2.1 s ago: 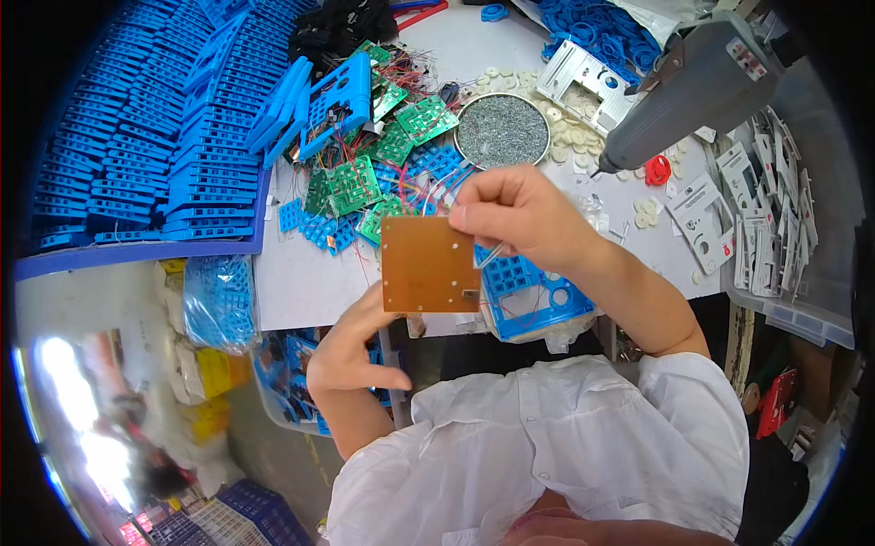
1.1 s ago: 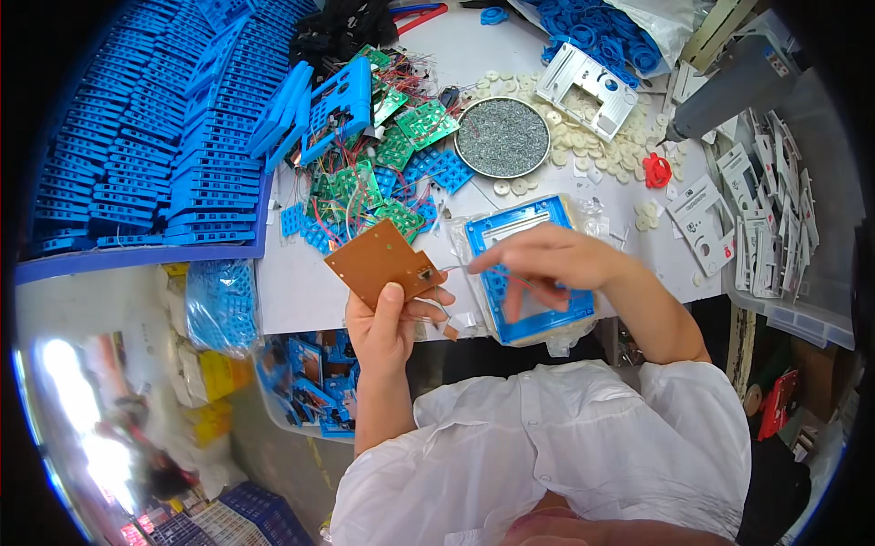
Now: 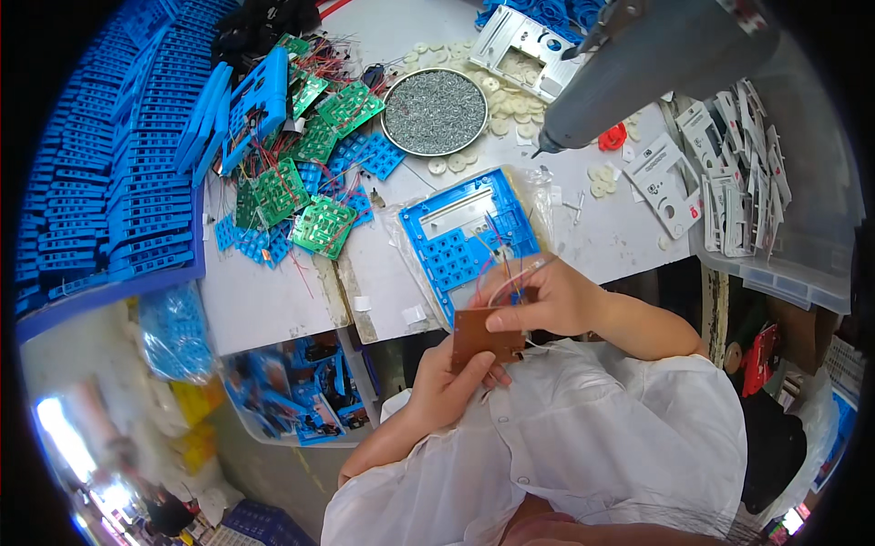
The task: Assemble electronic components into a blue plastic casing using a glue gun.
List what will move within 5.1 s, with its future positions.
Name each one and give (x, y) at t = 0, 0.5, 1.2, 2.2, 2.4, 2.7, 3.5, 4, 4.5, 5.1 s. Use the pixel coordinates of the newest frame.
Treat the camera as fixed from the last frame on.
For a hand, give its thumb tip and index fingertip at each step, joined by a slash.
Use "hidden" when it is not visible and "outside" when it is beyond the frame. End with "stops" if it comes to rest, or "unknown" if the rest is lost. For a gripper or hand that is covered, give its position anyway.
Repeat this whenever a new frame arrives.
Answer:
brown circuit board with wires: (487, 337) (456, 261) (453, 260) (453, 252) (450, 251) (455, 250) (446, 256) stops
gray electric screwdriver: (649, 61) (649, 61) (649, 61) (649, 61) (649, 61) (649, 61) (659, 54) (699, 152) (697, 226) (665, 213)
left hand: (486, 359)/(498, 331) (480, 372)/(493, 325) (488, 375)/(498, 326) (472, 336)/(466, 285) (466, 329)/(463, 283) (455, 313)/(458, 282) (443, 118)/(424, 128) (493, 278)/(501, 269) (497, 267)/(492, 258) (433, 104)/(419, 110)
right hand: (491, 328)/(485, 315) (459, 250)/(447, 236) (448, 249)/(442, 236) (511, 298)/(490, 264) (514, 310)/(487, 270) (514, 304)/(492, 274) (566, 70)/(593, 12) (595, 198)/(567, 151) (571, 276)/(563, 221) (535, 254)/(530, 211)

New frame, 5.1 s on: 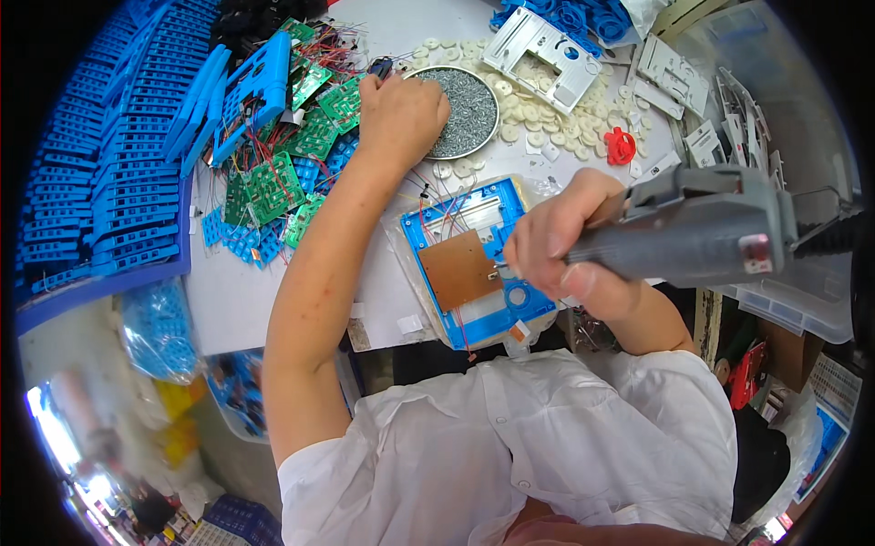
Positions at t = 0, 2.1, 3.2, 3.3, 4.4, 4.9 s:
gray electric screwdriver: (677, 239) (588, 257) (612, 284) (603, 278) (678, 105) (722, 87)
left hand: (441, 104)/(426, 108) (440, 106)/(442, 104) (448, 285)/(442, 277) (446, 285)/(439, 274) (443, 331)/(436, 317) (441, 353)/(433, 367)
right hand: (557, 280)/(555, 234) (473, 281)/(493, 258) (483, 337)/(493, 277) (472, 329)/(485, 273) (561, 168)/(552, 64) (529, 343)/(516, 321)

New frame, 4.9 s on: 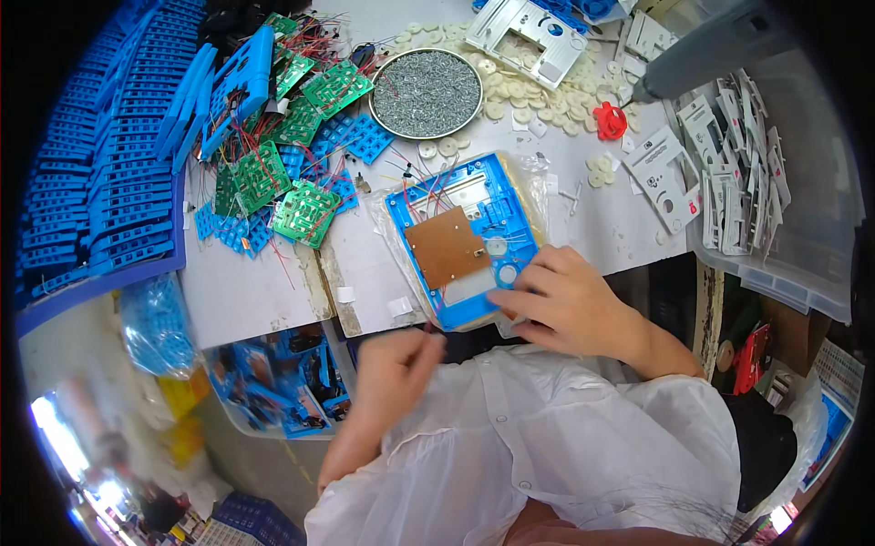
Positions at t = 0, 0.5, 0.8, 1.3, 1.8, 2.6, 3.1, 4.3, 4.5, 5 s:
left hand: (433, 336)/(426, 351) (444, 302)/(449, 303) (446, 299)/(456, 306) (442, 294)/(451, 305) (456, 301)/(458, 295) (466, 301)/(463, 295) (464, 309)/(459, 294) (467, 298)/(464, 296) (464, 295)/(462, 289) (462, 282)/(464, 276)
right hand: (522, 323)/(507, 300) (459, 309)/(448, 288) (482, 299)/(462, 275) (484, 315)/(478, 302) (477, 295)/(475, 286) (480, 287)/(479, 284) (480, 283)/(482, 282) (493, 293)/(482, 280) (489, 292)/(489, 282) (494, 310)/(482, 305)

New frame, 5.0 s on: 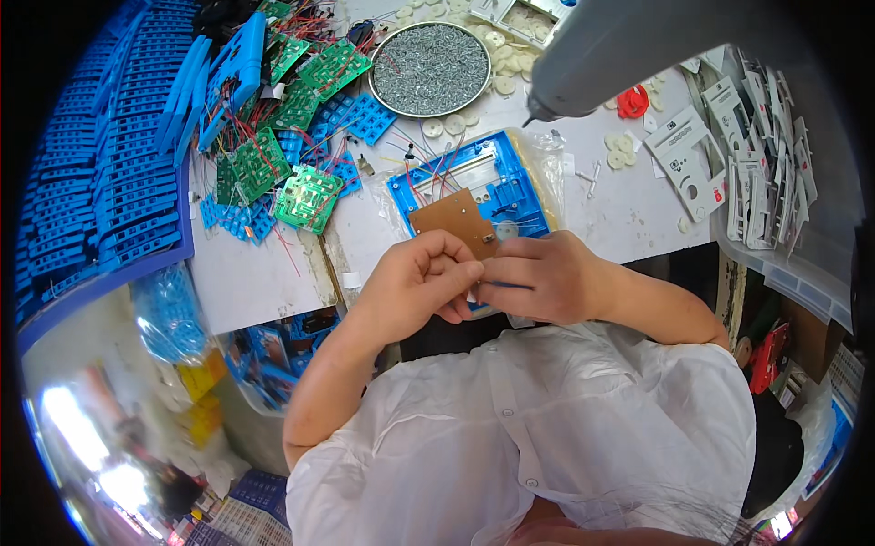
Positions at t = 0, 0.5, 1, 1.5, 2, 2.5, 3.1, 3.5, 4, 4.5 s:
left hand: (470, 269)/(472, 262) (469, 299)/(471, 271) (476, 302)/(473, 296) (481, 296)/(469, 298) (464, 288)/(449, 297) (464, 284)/(453, 294) (459, 291)/(455, 292) (458, 290)/(456, 286) (406, 312)/(400, 297) (407, 308)/(391, 282)
right hand: (505, 299)/(491, 293) (506, 296)/(492, 291) (510, 296)/(493, 292) (504, 292)/(498, 289) (507, 305)/(485, 291) (506, 308)/(483, 285) (503, 315)/(483, 287) (501, 309)/(496, 291) (506, 313)/(482, 286) (493, 311)/(464, 279)

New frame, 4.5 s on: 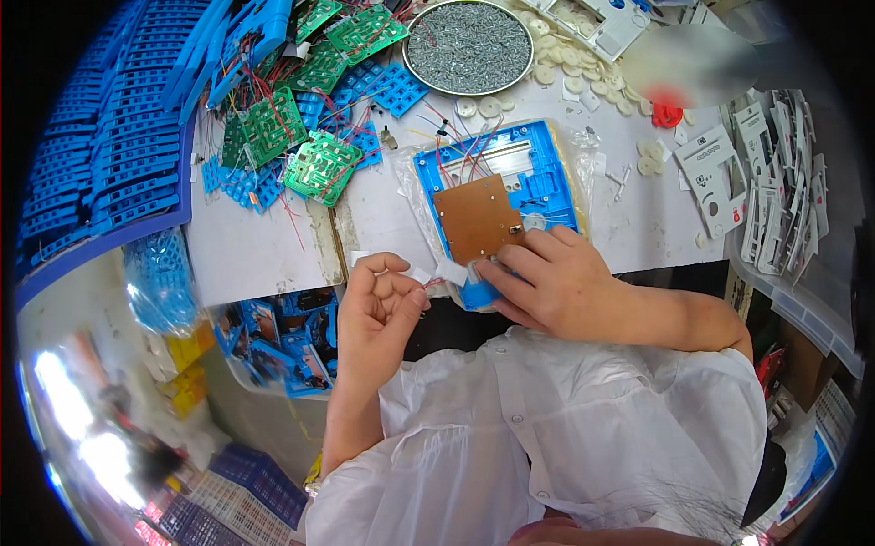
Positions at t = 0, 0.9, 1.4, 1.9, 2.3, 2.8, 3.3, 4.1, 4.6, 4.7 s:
left hand: (420, 294)/(405, 265) (444, 262)/(431, 278) (409, 267)/(412, 288) (434, 328)/(421, 316) (477, 310)/(483, 276) (524, 279)/(535, 266) (518, 298)/(538, 282) (515, 301)/(555, 285) (520, 299)/(561, 280) (520, 299)/(561, 280)
right hand: (508, 305)/(483, 269) (509, 327)/(482, 275) (510, 318)/(497, 285) (537, 303)/(538, 297) (548, 273)/(552, 261) (561, 281)/(556, 261) (578, 299)/(579, 295) (569, 285)/(577, 277) (579, 274)/(582, 261) (579, 275)/(584, 260)

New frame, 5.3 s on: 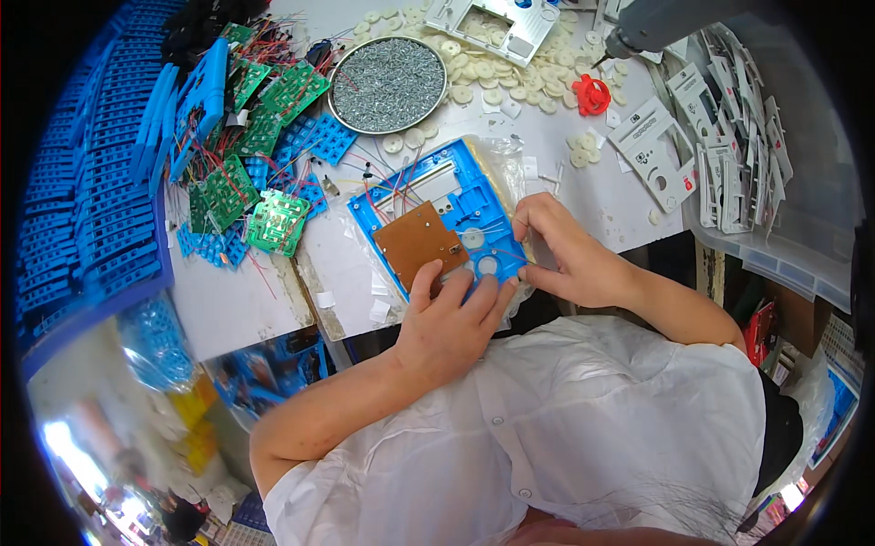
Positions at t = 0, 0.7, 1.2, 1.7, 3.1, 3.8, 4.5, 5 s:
left hand: (477, 315)/(512, 283) (399, 204)/(390, 202) (392, 210)/(383, 212) (390, 204)/(384, 204) (367, 176)/(357, 182) (423, 188)/(426, 171) (427, 201)/(426, 194) (429, 205)/(428, 197)
right hand: (528, 272)/(521, 238) (433, 198)/(414, 185) (409, 200)/(416, 185) (440, 177)/(446, 166) (446, 195)/(445, 188) (483, 216)/(479, 210) (460, 206)/(459, 198) (473, 222)/(466, 209)

